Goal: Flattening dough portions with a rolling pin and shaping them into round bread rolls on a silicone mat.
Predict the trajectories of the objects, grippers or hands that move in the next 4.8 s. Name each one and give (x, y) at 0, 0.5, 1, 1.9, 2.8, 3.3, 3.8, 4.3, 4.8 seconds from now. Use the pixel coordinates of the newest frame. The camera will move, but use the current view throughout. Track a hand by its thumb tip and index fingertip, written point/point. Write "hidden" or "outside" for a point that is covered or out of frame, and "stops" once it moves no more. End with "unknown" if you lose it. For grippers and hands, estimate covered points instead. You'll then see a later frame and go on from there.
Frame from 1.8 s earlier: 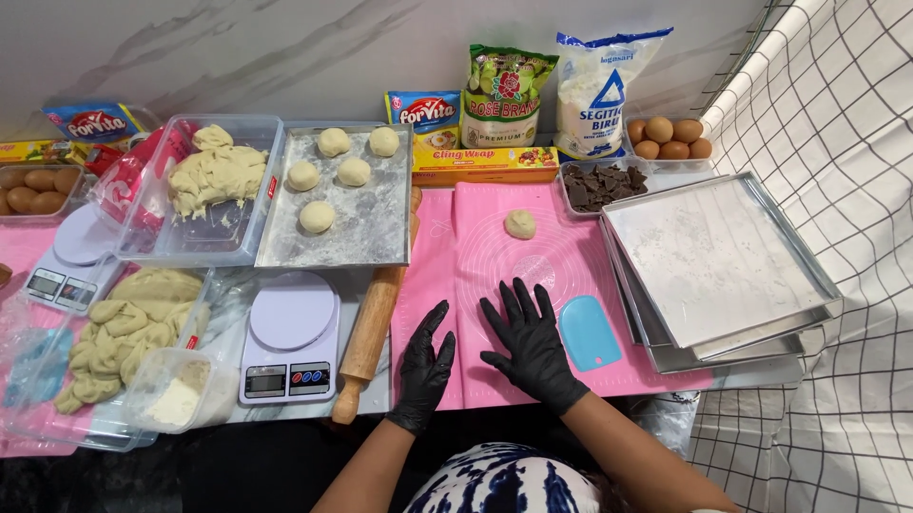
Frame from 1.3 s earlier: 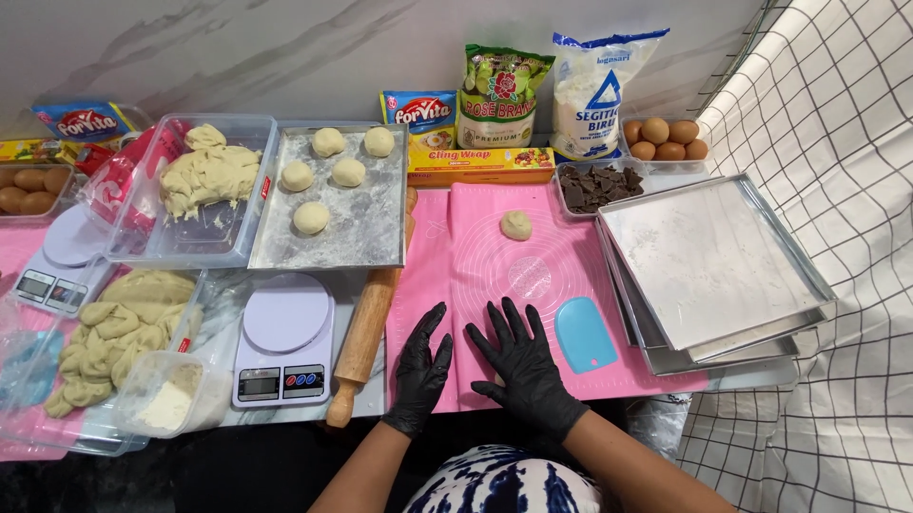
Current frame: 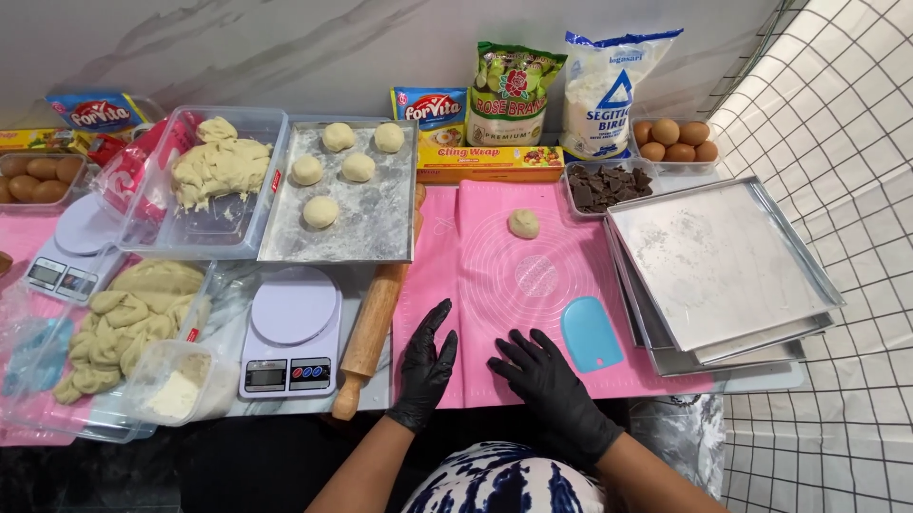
small dough ball: hidden (541, 326) (518, 338) hidden (509, 350) hidden hidden hidden hidden
right hand: (516, 378)/(490, 360) (533, 329)/(534, 305) (497, 352)/(495, 302) (489, 376)/(494, 323) (501, 365)/(492, 329) (457, 348)/(462, 290) (518, 404)/(486, 377) (491, 315)/(487, 278) (463, 296)/(474, 249)

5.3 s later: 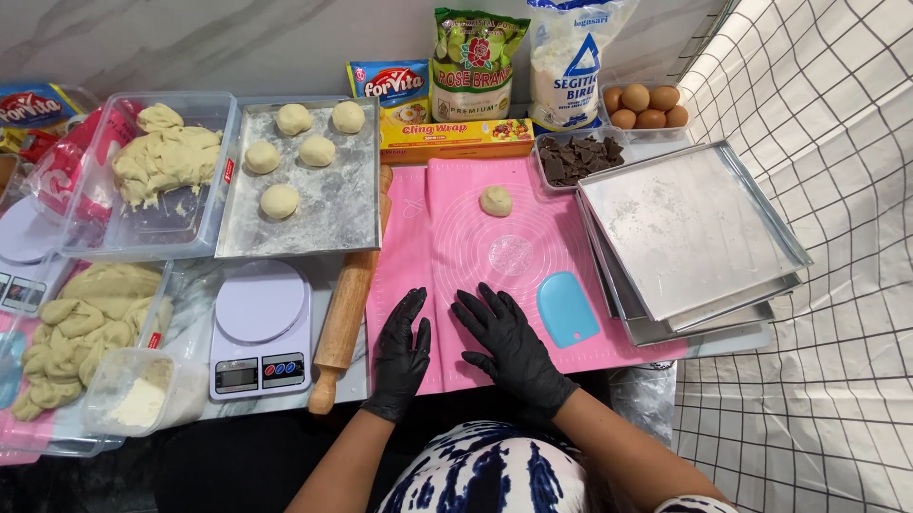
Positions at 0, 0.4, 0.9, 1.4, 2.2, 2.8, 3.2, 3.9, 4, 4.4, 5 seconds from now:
wooden rolling pin: (352, 291) (352, 291) (352, 291) (351, 287) (448, 304) (534, 309) (513, 295) (423, 273) (418, 273) (384, 285) (384, 285)
left hand: (425, 322)/(422, 296) (400, 346)/(373, 315) (389, 346)/(387, 312) (366, 347)/(308, 305) (421, 401)/(398, 347) (388, 332)/(356, 317) (367, 336)/(356, 318) (369, 338)/(365, 316) (370, 338)/(365, 316) (369, 337)/(363, 312) (362, 335)/(358, 303)
right hand: (461, 354)/(450, 305) (470, 357)/(456, 312) (469, 358)/(456, 312) (470, 354)/(460, 311) (515, 315)/(514, 262) (528, 280)/(516, 271) (485, 280)/(491, 267) (393, 251)/(435, 212) (388, 254)/(429, 211) (416, 251)/(428, 214) (474, 364)/(454, 322)

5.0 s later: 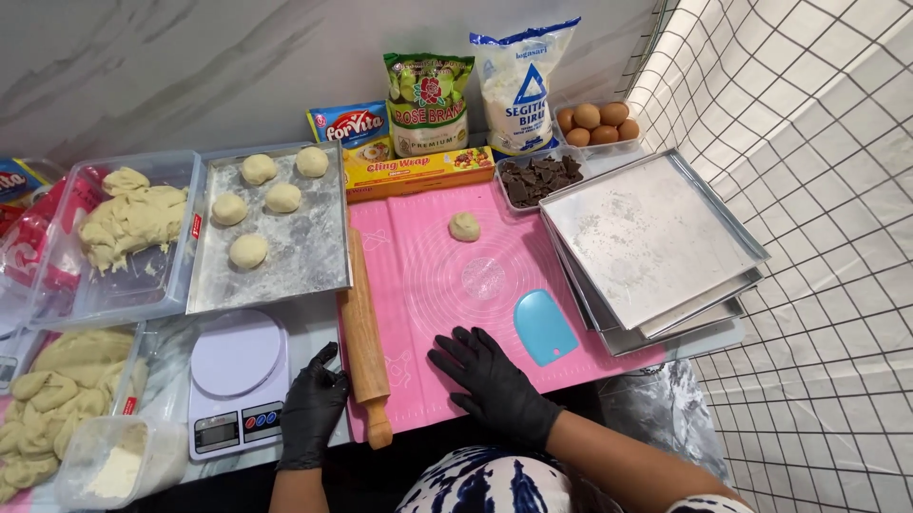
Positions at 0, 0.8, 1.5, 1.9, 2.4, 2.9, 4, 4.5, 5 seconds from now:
small dough ball: hidden hidden hidden (480, 347) (452, 300) hidden hidden hidden (474, 333)
left hand: (342, 379)/(336, 347) (428, 380)/(433, 353) (417, 378)/(422, 367) (419, 378)/(425, 362) (417, 380)/(425, 361) (417, 379)/(423, 363) (422, 383)/(421, 371) (415, 378)/(421, 366) (415, 379)/(424, 365)
right hand: (455, 397)/(430, 357) (449, 321)/(437, 301) (423, 362)/(421, 307) (469, 356)/(453, 333) (444, 260)/(437, 239) (404, 306)/(395, 263) (465, 387)/(448, 341) (422, 371)/(425, 309) (460, 342)/(444, 319)

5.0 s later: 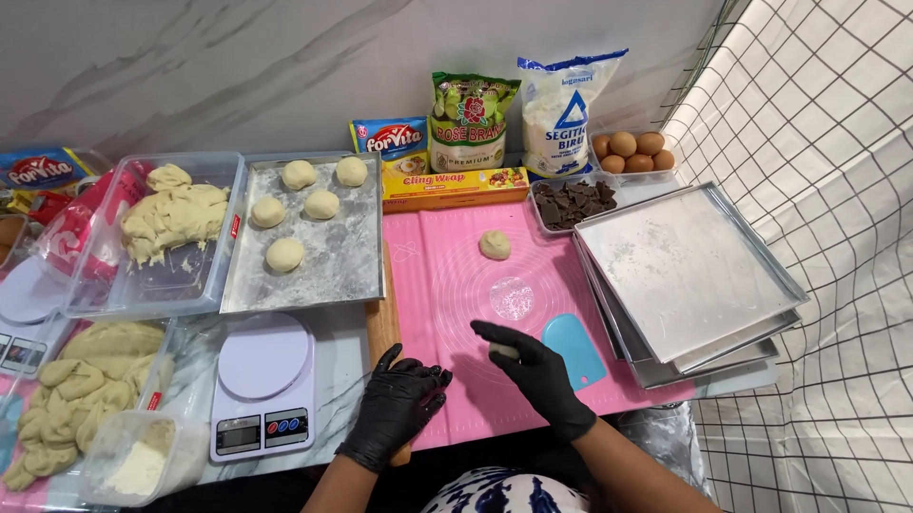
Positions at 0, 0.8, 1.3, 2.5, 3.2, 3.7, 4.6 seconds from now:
small dough ball: (505, 351) hidden hidden hidden (503, 335) (501, 356) (495, 393)
right hand: (489, 359)/(475, 334) (436, 377)/(443, 324) (491, 399)/(467, 370) (482, 401)/(458, 363) (478, 359)/(468, 334) (431, 360)/(432, 313) (461, 361)/(464, 312)

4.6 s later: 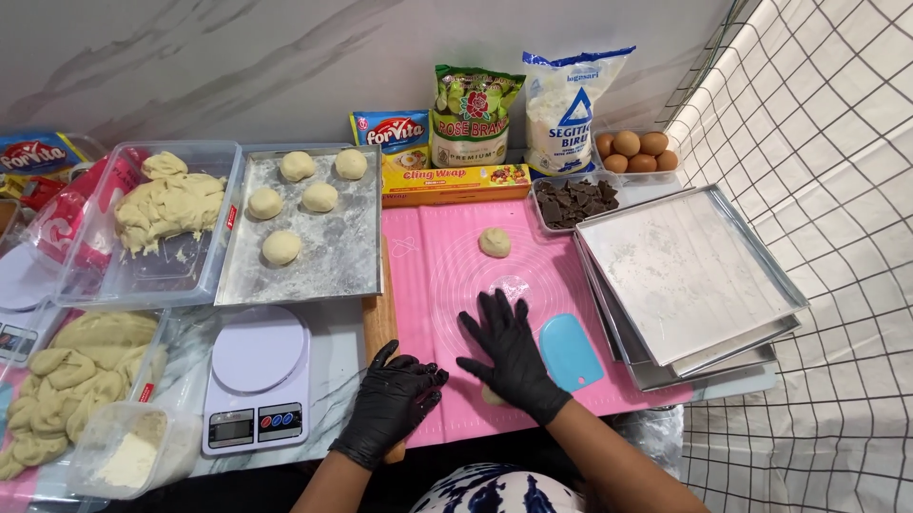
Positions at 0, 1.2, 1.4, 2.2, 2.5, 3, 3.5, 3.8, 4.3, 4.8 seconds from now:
small dough ball: (492, 393) (478, 340) (479, 339) (479, 339) (479, 339) (487, 333) (494, 326) (484, 326) (475, 339) (467, 352)
left hand: (435, 390)/(444, 381) (433, 393)/(443, 382) (459, 387)/(462, 365) (494, 406)/(499, 391) (446, 401)/(437, 357) (446, 407)/(438, 364) stops
right hand: (458, 360)/(463, 311) (498, 333)/(471, 307) (570, 275)/(535, 239) (531, 278)/(488, 237) (491, 283)/(476, 261) (455, 378)/(444, 344) (481, 335)/(482, 305) (508, 288)/(500, 272) (429, 363)/(423, 334) (458, 319)/(459, 285)

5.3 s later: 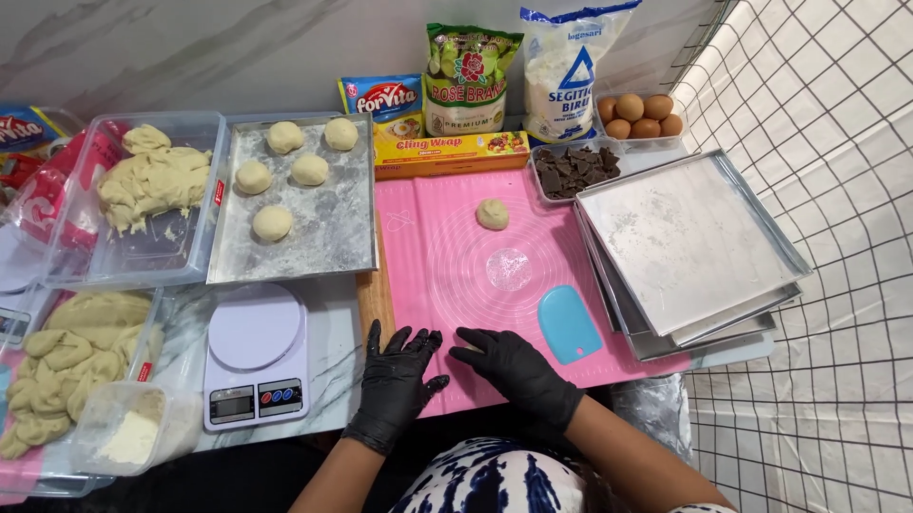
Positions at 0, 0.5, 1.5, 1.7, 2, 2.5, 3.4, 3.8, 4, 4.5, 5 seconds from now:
small dough ball: (469, 306) (472, 286) (495, 312) (499, 318) (503, 326) (508, 340) (463, 316) stops
wooden rolling pin: (377, 306) (377, 306) (377, 306) (377, 306) (377, 306) (372, 309) (374, 319) (429, 331) (452, 310) (442, 289) (445, 304)
left hand: (446, 379)/(439, 337) (445, 381)/(437, 339) (445, 381)/(437, 338) (445, 381)/(437, 339) (433, 363)/(427, 322) (406, 366)/(347, 314) (376, 416)/(334, 349) (381, 415)/(362, 357) (374, 381)/(391, 322) (372, 326)/(391, 281) (406, 350)/(397, 284)
right hand: (479, 365)/(452, 349) (469, 301)/(461, 283) (480, 319)/(465, 308) (490, 284)/(489, 258) (446, 343)/(442, 309) (493, 346)/(484, 329) (514, 312)/(512, 277) (496, 305)/(489, 264) (508, 294)/(498, 245) (506, 296)/(494, 252) (494, 331)/(490, 269)

